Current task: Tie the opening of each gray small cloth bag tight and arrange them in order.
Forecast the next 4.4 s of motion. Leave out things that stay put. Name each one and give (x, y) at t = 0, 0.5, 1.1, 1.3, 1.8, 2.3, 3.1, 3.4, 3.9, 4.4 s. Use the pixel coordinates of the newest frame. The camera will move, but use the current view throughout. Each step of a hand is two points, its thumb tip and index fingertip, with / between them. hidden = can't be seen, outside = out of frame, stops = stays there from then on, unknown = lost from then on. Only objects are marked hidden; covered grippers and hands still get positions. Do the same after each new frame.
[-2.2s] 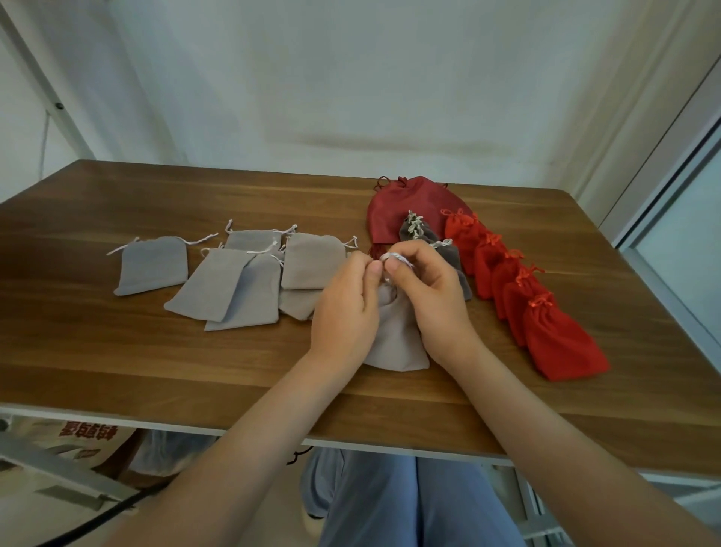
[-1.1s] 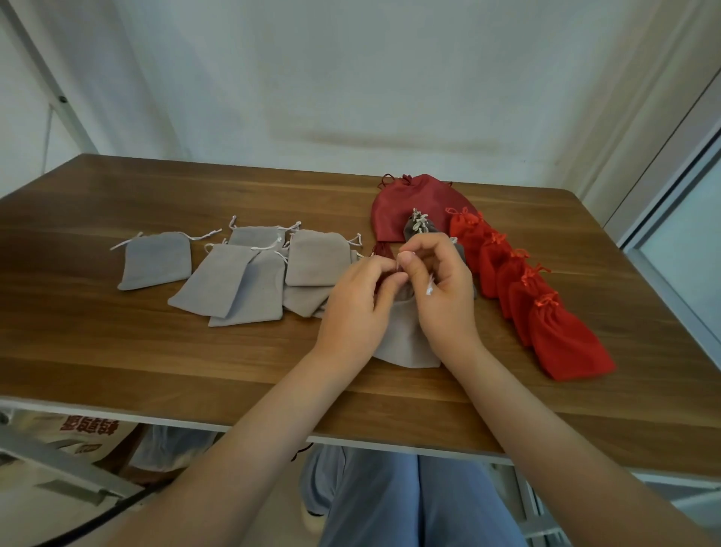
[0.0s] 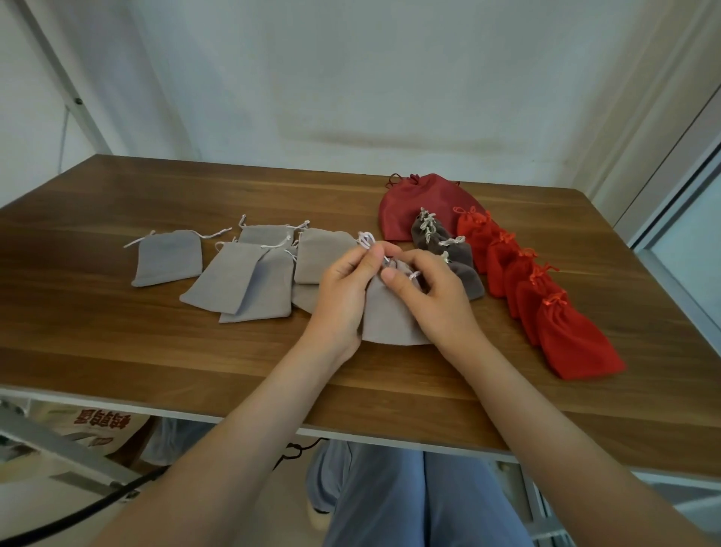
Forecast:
gray drawstring cloth bag: (390, 310) (391, 317) (393, 320) (389, 323) (391, 331) (393, 334) (400, 328) stops
left hand: (384, 247)/(402, 255) (370, 248)/(391, 257) (376, 253)/(395, 249) (373, 256)/(366, 246) (380, 265)/(396, 276) (397, 264)/(406, 267) (389, 259)/(396, 263) (390, 258)/(397, 263) (387, 258)/(394, 261) (390, 262)/(396, 267)
right hand: (382, 269)/(380, 265) (415, 251)/(400, 288) (400, 265)/(387, 262) (392, 275)/(379, 258) (397, 275)/(380, 260) (404, 277)/(399, 259) (403, 267)/(395, 252) (399, 268)/(389, 262) (408, 266)/(396, 261) (399, 263)/(391, 272)

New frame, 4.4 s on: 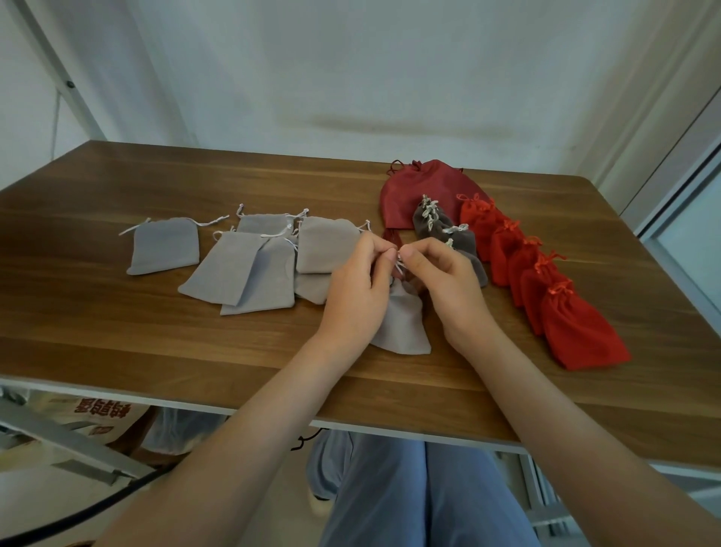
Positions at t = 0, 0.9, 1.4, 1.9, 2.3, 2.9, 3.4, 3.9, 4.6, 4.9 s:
gray drawstring cloth bag: (402, 319) (387, 317) (393, 313) (413, 319) (388, 322) (393, 315) (390, 313) (389, 316) (396, 285) (405, 275)
left hand: (392, 250)/(398, 255) (391, 245)/(403, 253) (388, 240)/(402, 243) (406, 262)/(408, 266) (380, 262)/(382, 272) (381, 256)/(376, 269) (385, 260)/(387, 261) (385, 262)/(382, 267) (362, 240)/(357, 251) (375, 240)/(374, 246)
right hand: (401, 250)/(392, 260) (394, 257)/(395, 251) (395, 262)/(389, 273) (413, 250)/(404, 270) (402, 260)/(399, 279) (397, 258)/(389, 266) (397, 260)/(389, 269) (400, 259)/(391, 271) (417, 241)/(406, 255) (399, 257)/(405, 234)

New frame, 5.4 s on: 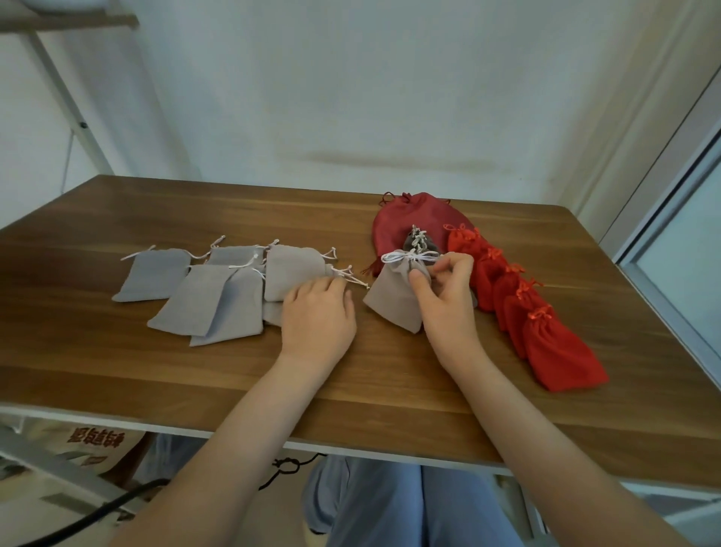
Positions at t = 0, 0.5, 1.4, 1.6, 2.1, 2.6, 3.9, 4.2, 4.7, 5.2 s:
gray drawstring cloth bag: (397, 293) (355, 305) (340, 308) stops
gray drawstring cloth bag: (293, 268) (265, 271) (283, 263) (295, 261) (364, 280) (376, 326) (372, 318) (378, 330) (406, 337) (386, 351)
left hand: (345, 289)/(342, 278) (294, 291)/(291, 260) (301, 259)/(301, 269) (314, 256)/(312, 267) (336, 262)/(351, 240) (344, 262)/(340, 294) (368, 264)/(368, 285) (378, 249)/(361, 278) (381, 261)/(385, 282) (373, 273)/(375, 301)
right hand: (414, 270)/(434, 266) (381, 299)/(373, 271) (383, 293)/(371, 275) (372, 279)/(362, 266) (371, 243)/(362, 242) (395, 273)/(381, 285) (374, 289)/(364, 275) (373, 294)/(368, 297) (390, 268)/(389, 279) (380, 285)/(373, 281)

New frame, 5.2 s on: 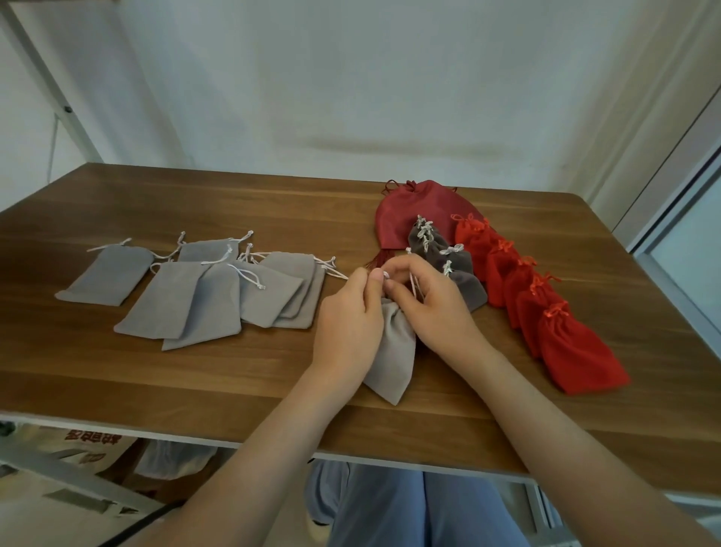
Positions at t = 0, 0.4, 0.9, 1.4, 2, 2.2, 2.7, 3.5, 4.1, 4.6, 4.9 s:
gray drawstring cloth bag: (392, 352) (395, 354) (398, 361) (388, 325) (392, 336) (395, 343) (392, 340) (397, 341) (397, 351) (395, 337) (393, 335)
left hand: (377, 269)/(380, 299) (383, 273)/(385, 286) (408, 296)/(418, 308) (374, 265)/(395, 266) (370, 268)/(363, 253) (377, 274)/(378, 272) (375, 277)/(393, 278) (384, 275)/(393, 283) (393, 284)/(401, 301) (379, 270)/(392, 282) (377, 266)/(391, 268)
right hand: (385, 281)/(378, 277) (401, 266)/(396, 273) (400, 276)/(392, 277) (387, 290)/(384, 284) (417, 265)/(426, 283) (417, 255)/(418, 288) (390, 288)/(382, 286) (394, 284)/(387, 283) (407, 281)/(401, 280) (390, 290)/(382, 278) (385, 286)/(377, 292)

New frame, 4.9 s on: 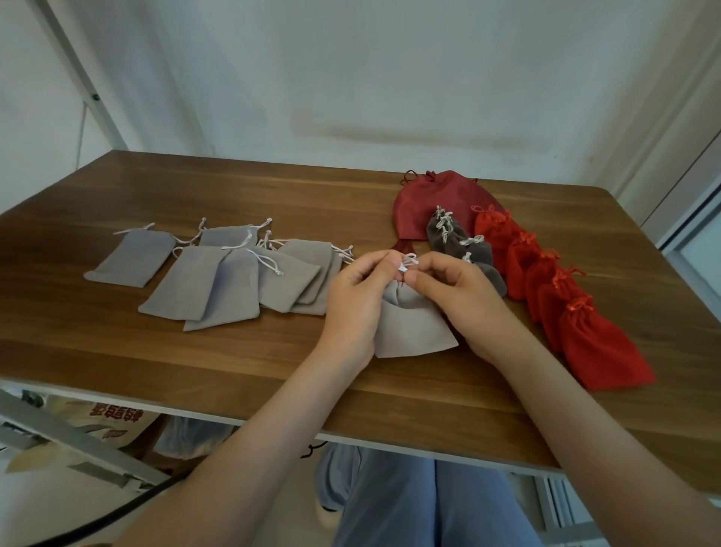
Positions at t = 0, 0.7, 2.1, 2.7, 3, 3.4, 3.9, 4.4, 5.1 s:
gray drawstring cloth bag: (410, 324) (395, 344) (410, 340) (415, 312) (417, 302) (403, 306) (379, 289) (397, 267) (397, 267)
gray drawstring cloth bag: (185, 284) (185, 284) (185, 284) (185, 284) (185, 284) (185, 284) (185, 284) (187, 274) (367, 286)
gray drawstring cloth bag: (234, 289) (234, 289) (234, 289) (234, 289) (234, 289) (234, 289) (234, 289) (229, 284) (253, 295)
left hand: (397, 255)/(410, 257) (403, 280)/(396, 283) (395, 274)/(389, 287) (402, 271)/(383, 265) (411, 293)/(391, 245) (392, 270)/(385, 251) (254, 286)/(244, 263) (193, 270)/(192, 260) (352, 242)/(364, 234)
right hand: (404, 275)/(395, 280) (397, 283)/(394, 295) (406, 273)/(405, 289) (428, 255)/(425, 272) (413, 265)/(424, 250) (405, 283)/(406, 268) (388, 284)/(377, 266) (340, 286)/(326, 281) (373, 241)/(354, 225)

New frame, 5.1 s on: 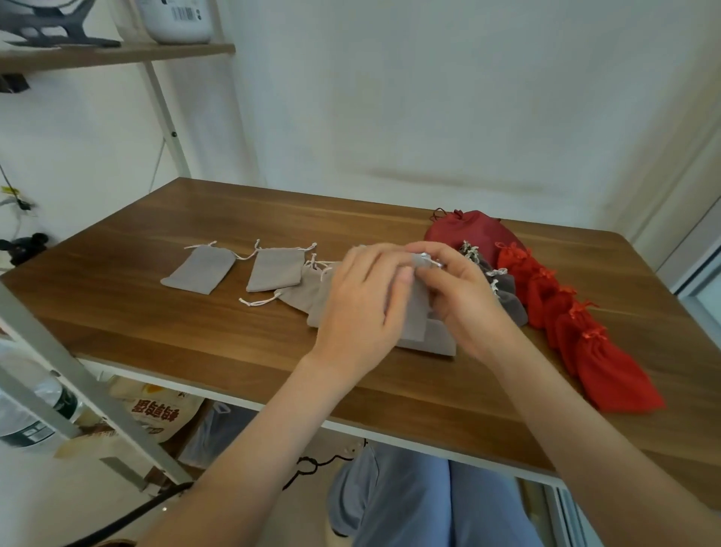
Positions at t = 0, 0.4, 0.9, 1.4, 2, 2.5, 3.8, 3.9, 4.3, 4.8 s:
gray drawstring cloth bag: (410, 302) (441, 333) (462, 330) (471, 341) (451, 350) (456, 358) (449, 370) (449, 374) (433, 371) (452, 361)
gray drawstring cloth bag: (320, 302) (349, 299) stops
left hand: (403, 264)/(411, 259) (421, 273)/(419, 288) (416, 277)/(413, 285) (432, 303)/(429, 323) (440, 292)/(433, 300) (449, 296)/(455, 318) (437, 287)/(439, 302) (423, 283)/(431, 300) (399, 273)/(408, 305) (442, 303)/(440, 325)
right hand: (415, 266)/(400, 252) (462, 300)/(444, 288) (524, 277)/(513, 257) (461, 285)/(454, 272) (436, 310)/(436, 316) (451, 288)/(448, 280) (441, 300)/(443, 275) (434, 309)/(432, 289) (429, 315)/(423, 314) (445, 300)/(437, 297)

